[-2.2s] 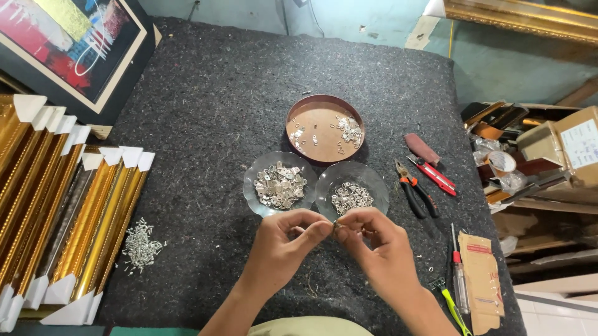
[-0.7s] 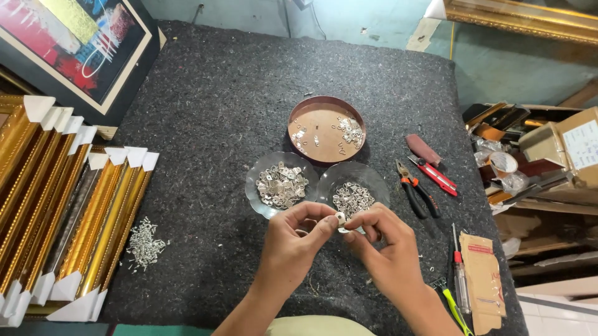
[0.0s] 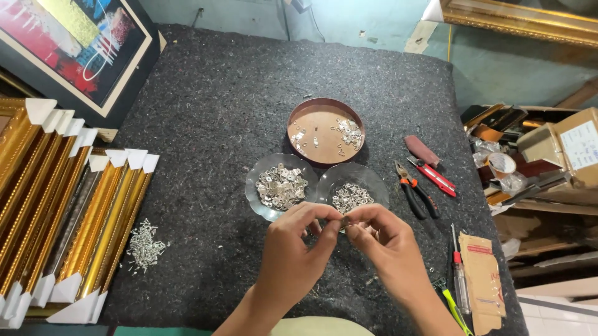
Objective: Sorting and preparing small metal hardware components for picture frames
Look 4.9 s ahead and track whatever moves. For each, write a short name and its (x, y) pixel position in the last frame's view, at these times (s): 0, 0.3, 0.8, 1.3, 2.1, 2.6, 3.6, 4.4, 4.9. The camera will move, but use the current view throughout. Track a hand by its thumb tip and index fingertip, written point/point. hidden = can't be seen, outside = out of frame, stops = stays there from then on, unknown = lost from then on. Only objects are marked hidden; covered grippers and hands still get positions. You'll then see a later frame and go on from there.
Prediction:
left hand: (336, 223)/(342, 222) (338, 227)/(342, 224) (341, 218)/(339, 211) (337, 220)/(340, 219) (338, 233)/(336, 231) (339, 221)/(340, 229) (342, 223)/(314, 215) (354, 246)/(353, 246) (332, 226)/(330, 225)
right hand: (349, 228)/(345, 223) (345, 227)/(345, 223) (349, 223)/(348, 223) (351, 216)/(344, 234) (348, 222)/(346, 232) (352, 219)/(347, 225) (357, 220)/(356, 230) (348, 221)/(355, 237) (346, 220)/(345, 232)

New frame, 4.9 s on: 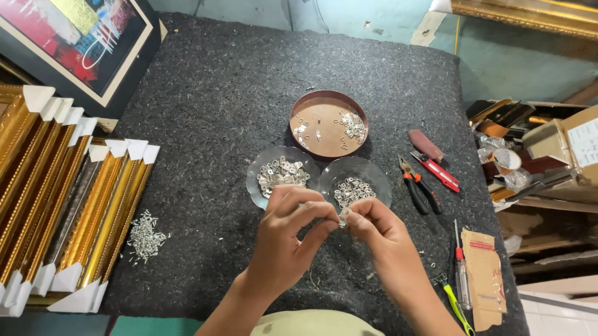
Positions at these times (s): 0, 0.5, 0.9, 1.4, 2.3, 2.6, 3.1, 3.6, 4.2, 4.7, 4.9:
small metal hanger plate: (344, 217) (343, 215) (348, 213) (349, 210) (354, 233) (351, 220) (351, 209) (352, 212) (353, 212) (353, 211) (340, 210)
left hand: (337, 220)/(335, 218) (336, 209)/(334, 216) (346, 217)/(325, 205) (344, 215)/(321, 201) (349, 231)/(348, 226) (345, 225)/(344, 220) (346, 212)/(341, 213) (348, 216)/(348, 206) (351, 214)/(352, 212) (350, 215)/(351, 216) (342, 216)/(336, 230)
right hand: (350, 214)/(349, 226) (357, 218)/(344, 217) (356, 217)/(353, 218) (357, 212)/(354, 216) (352, 208)/(355, 234) (357, 210)/(352, 219) (368, 211)/(354, 211) (361, 212)/(356, 214) (360, 210)/(360, 219) (364, 209)/(358, 229) (371, 211)/(357, 220)

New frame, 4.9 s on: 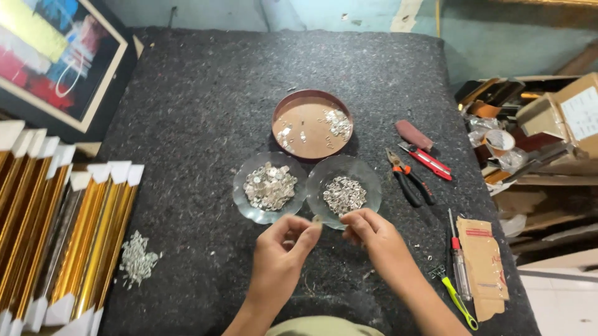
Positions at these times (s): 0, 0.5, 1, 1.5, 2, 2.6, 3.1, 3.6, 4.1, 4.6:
small metal hanger plate: (317, 220) (317, 231) (336, 229) (338, 231) (293, 243) (270, 233) (271, 217) hidden hidden hidden
pliers with orange and black handles: (404, 173) (404, 173) (418, 172) (367, 272) (336, 288) (321, 280) (315, 265) (413, 163) (407, 171) (406, 172)
left hand: (319, 226)/(314, 241) (315, 233)/(314, 232) (331, 234)/(333, 233) (325, 223)/(330, 225) (290, 233)/(287, 237) (272, 225)/(268, 226) (270, 214)/(270, 212) (234, 185)/(234, 182) (226, 167)/(225, 158) (227, 167)/(230, 160)
right hand: (352, 216)/(340, 225) (397, 192)/(408, 172) (412, 180)/(429, 198) (381, 281)/(357, 291) (338, 296)/(363, 327) (319, 286)/(319, 319) (310, 266)/(299, 303) (404, 174)/(414, 188) (400, 183)/(408, 179) (398, 182)/(408, 177)

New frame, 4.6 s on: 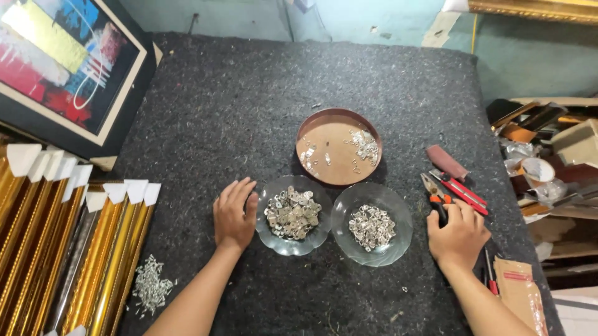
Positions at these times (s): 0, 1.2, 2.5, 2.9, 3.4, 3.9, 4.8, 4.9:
small metal hanger plate: hidden hidden hidden (353, 193) (336, 301) outside (371, 318) (372, 313)
left hand: (255, 196)/(256, 184) (344, 140)/(347, 153) (360, 167)/(353, 167) (359, 200)/(361, 202) (342, 306)/(339, 315) outside (359, 331)/(357, 313) (362, 325)/(363, 313)
right hand: (435, 215)/(446, 210) (435, 211)/(442, 209) (436, 212)/(445, 208) (439, 215)/(448, 210) (430, 293)/(426, 287) outside (393, 318)/(395, 310) (395, 316)/(392, 313)

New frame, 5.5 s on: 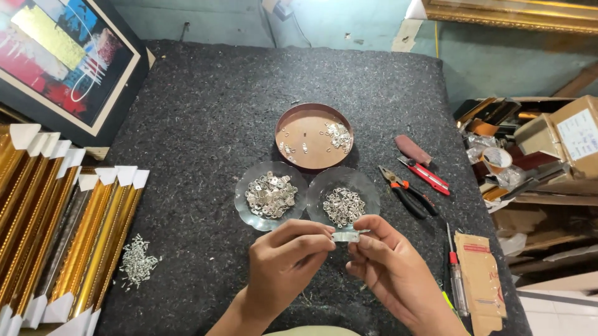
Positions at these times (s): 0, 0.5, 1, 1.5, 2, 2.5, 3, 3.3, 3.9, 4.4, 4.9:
small metal hanger plate: (346, 236) (349, 236) (356, 246) (357, 229) (356, 232) (350, 232) (350, 232) (353, 232) (356, 226) (353, 232) (354, 238)
left hand: (331, 240)/(333, 246) (336, 247)/(337, 251) (350, 248)/(341, 244) (357, 235)/(352, 232) (347, 240)/(348, 239) (343, 233)/(338, 235) (343, 233)/(345, 230) (350, 236)/(345, 242) (352, 230)/(350, 237) (347, 237)/(344, 228) (345, 249)/(345, 242)
right hand: (359, 239)/(356, 227) (373, 231)/(358, 231) (362, 238)/(369, 255) (370, 231)/(361, 234) (366, 232)/(360, 233) (357, 237)/(355, 231) (354, 241)/(355, 234) (363, 239)/(357, 236) (366, 231)/(362, 234) (365, 227)/(352, 242) (361, 227)/(360, 246)

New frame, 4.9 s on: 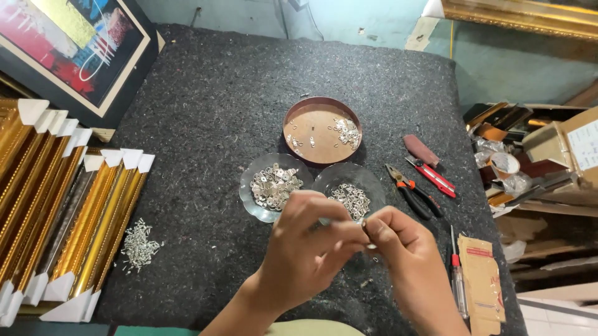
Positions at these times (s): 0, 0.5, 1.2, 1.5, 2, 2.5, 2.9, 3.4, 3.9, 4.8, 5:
pliers with orange and black handles: (408, 188) (408, 188) (408, 188) (408, 188) (408, 188) (408, 188) (417, 183) (388, 231) (365, 262) (355, 257) (366, 237)
small metal hanger plate: (367, 233) (358, 223) (361, 224) (359, 220) (354, 216) (329, 219) (336, 233) (333, 206) (333, 209) (327, 204) (299, 198)
left hand: (361, 243)/(360, 236) (358, 229)/(353, 226) (359, 233)/(326, 212) (357, 228)/(326, 211) (353, 217)/(350, 218) (325, 223)/(327, 213) (329, 234)/(336, 235) (324, 206)/(330, 203) (329, 206)/(332, 203) (321, 202)/(326, 198) (292, 198)/(298, 196)
right hand: (373, 223)/(370, 242) (371, 224)/(362, 220) (373, 222)/(366, 227) (368, 219)/(364, 225) (379, 212)/(356, 229) (405, 213)/(414, 192) (409, 190)/(409, 202) (399, 233)/(371, 238) (385, 253)/(369, 285) (361, 256)/(342, 283) (364, 242)/(345, 248)

